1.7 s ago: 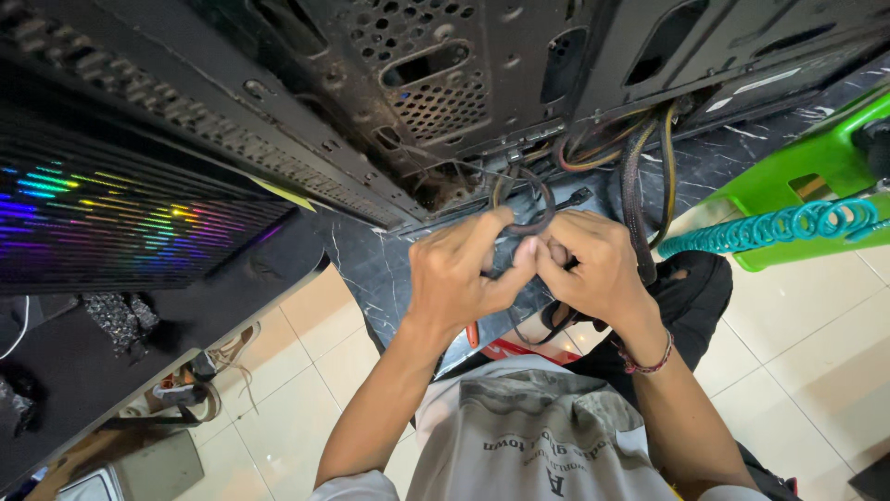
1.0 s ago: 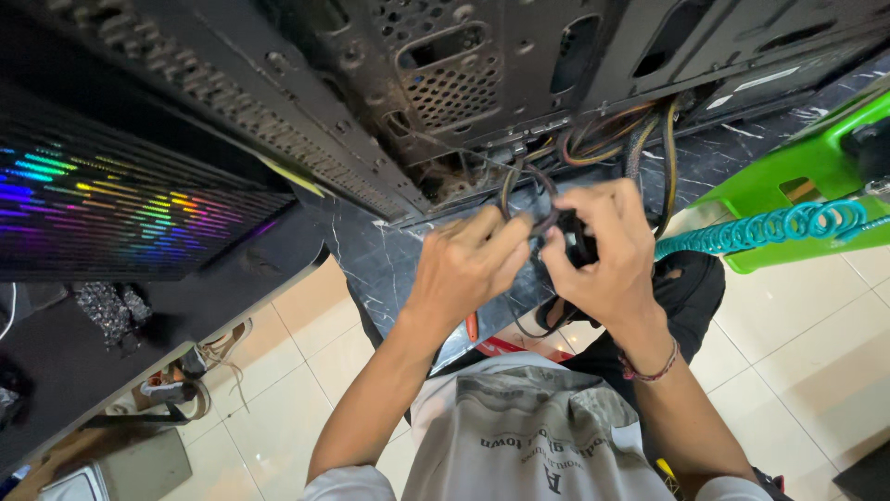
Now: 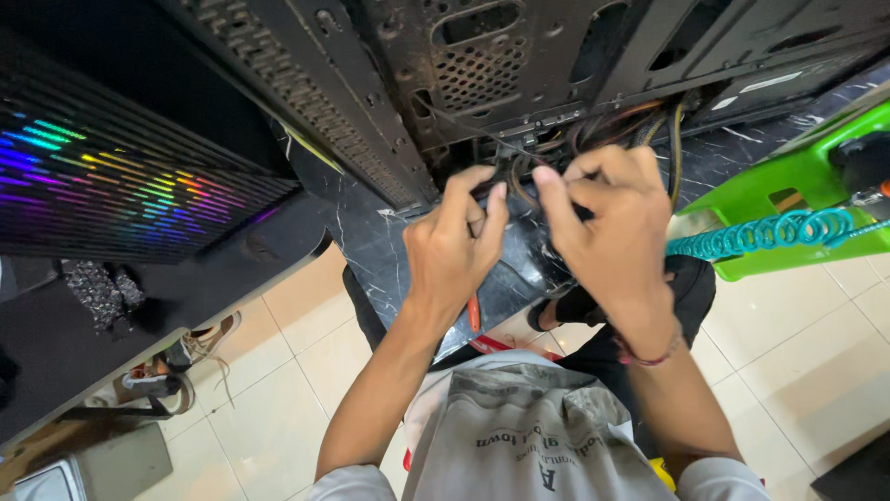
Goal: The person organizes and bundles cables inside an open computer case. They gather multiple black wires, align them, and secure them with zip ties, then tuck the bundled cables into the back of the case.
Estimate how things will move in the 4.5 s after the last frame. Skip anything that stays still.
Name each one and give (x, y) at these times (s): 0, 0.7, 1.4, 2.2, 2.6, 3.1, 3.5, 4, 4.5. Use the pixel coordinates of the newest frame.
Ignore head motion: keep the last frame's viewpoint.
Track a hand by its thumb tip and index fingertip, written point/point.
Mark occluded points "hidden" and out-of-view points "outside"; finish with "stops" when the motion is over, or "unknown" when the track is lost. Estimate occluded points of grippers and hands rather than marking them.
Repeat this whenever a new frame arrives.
sleeved drive power cable: (526, 184) (508, 181) (510, 185) (528, 181) (533, 175) stops
left hand: (496, 189)/(494, 176) (491, 174)/(493, 172) (492, 166)/(492, 167) (493, 167)/(494, 164) (492, 166)/(495, 160) (497, 163)/(503, 170) (496, 167)/(494, 173) (495, 182)/(496, 163) (500, 175)/(501, 162)
right hand: (543, 173)/(555, 200) (513, 152)/(512, 154) (513, 152)/(513, 162) (575, 165)/(574, 146) (608, 124)/(601, 117) (609, 118)/(592, 125) (614, 121)/(608, 120) (604, 142)/(612, 123) (604, 140)/(609, 114)

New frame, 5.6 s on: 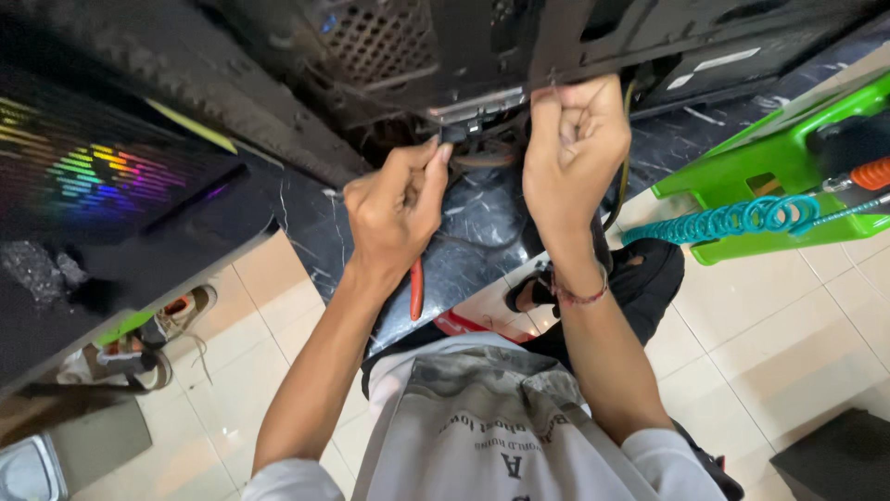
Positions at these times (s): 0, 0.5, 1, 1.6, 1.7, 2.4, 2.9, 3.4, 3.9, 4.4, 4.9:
sleeved drive power cable: (487, 157) (491, 173) (498, 171) (497, 172) (495, 172) (484, 181) (487, 175) (505, 170) (495, 180) (493, 179) (518, 181)
thin black wire: (396, 110) (396, 110) (396, 110) (396, 110) (396, 110) (403, 113) (468, 106) (405, 156) (418, 171) (414, 193) (428, 150)
left hand: (442, 152)/(434, 153) (445, 172)/(441, 181) (440, 172)/(438, 180) (437, 174)/(437, 181) (441, 174)/(439, 181) (443, 174)/(442, 179) (441, 178)/(440, 179) (488, 227)/(491, 192) (506, 204)/(523, 202) (502, 228)/(514, 223) (509, 196)/(508, 160)
right hand: (552, 85)/(556, 117) (554, 117)/(557, 128) (540, 152)/(546, 143) (579, 161)/(574, 154) (564, 151)/(586, 115) (461, 170)/(473, 160) (510, 126)/(524, 135) (456, 221)/(459, 224) (536, 197)/(523, 168) (535, 185)/(515, 195) (550, 184)/(543, 184)

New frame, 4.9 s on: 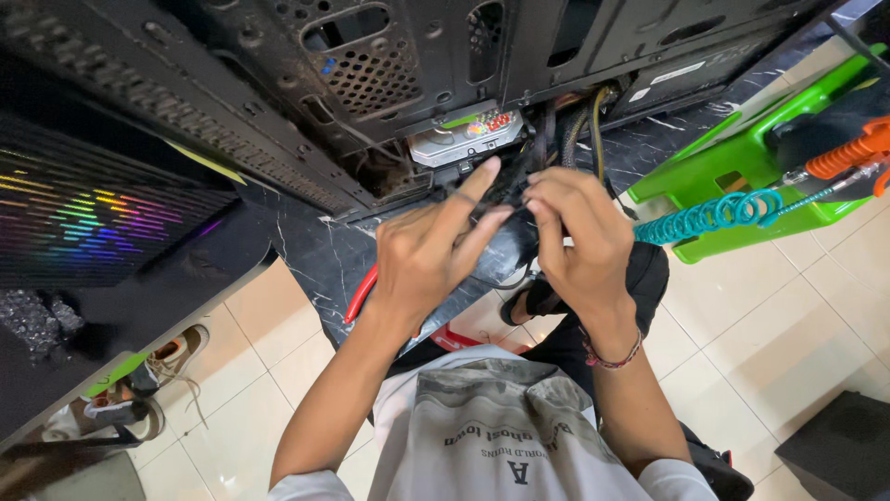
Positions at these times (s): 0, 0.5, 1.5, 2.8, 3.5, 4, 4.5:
sleeved drive power cable: (503, 192) (481, 199) (495, 193) (511, 191) (499, 196) (524, 175) (525, 175)
thin black wire: (417, 170) (447, 156) (434, 169) (421, 182) (393, 154) (411, 164) (429, 174)
left hand: (496, 207)/(492, 174) (484, 236)/(470, 231) (476, 188)/(480, 191) (515, 223)/(496, 211) (510, 227)/(501, 213) (519, 185)/(515, 176) (514, 185)/(502, 172)
right hand: (532, 193)/(526, 193) (564, 188)/(562, 191) (543, 179)/(525, 177) (572, 156)/(556, 143) (536, 193)/(526, 172) (551, 165)/(530, 143) (529, 160)/(517, 157)

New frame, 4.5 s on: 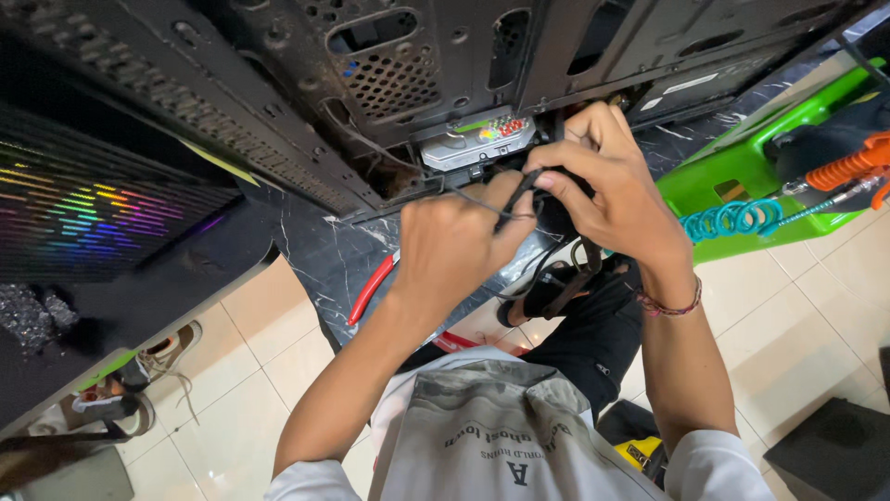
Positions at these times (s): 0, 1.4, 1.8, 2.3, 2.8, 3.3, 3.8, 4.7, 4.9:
sleeved drive power cable: (535, 185) (488, 198) (497, 209) (476, 242) (478, 232) (478, 235) (488, 200) stops
thin black wire: (438, 181) (405, 163) (382, 167) (374, 165) (378, 160) (376, 162) (375, 169) (388, 170) (388, 171)
black SATA data cable: (517, 292) (517, 292) (517, 292) (517, 292) (517, 292) (510, 276) (493, 282) (490, 297) (489, 302)
left hand: (524, 194)/(512, 181) (446, 264)/(434, 269) (476, 231)/(484, 219) (443, 201)/(433, 201) (443, 198)/(437, 207) (442, 198)/(436, 210) (440, 231)/(430, 210) (444, 256)/(462, 233) (463, 261)/(473, 238)
right hand: (540, 170)/(527, 167) (509, 194)/(512, 184) (492, 237)/(507, 228) (492, 224)/(492, 242) (473, 172)/(473, 176) (496, 203)/(486, 195) (514, 201)/(512, 185) (480, 256)/(489, 220) (483, 243)/(477, 232)

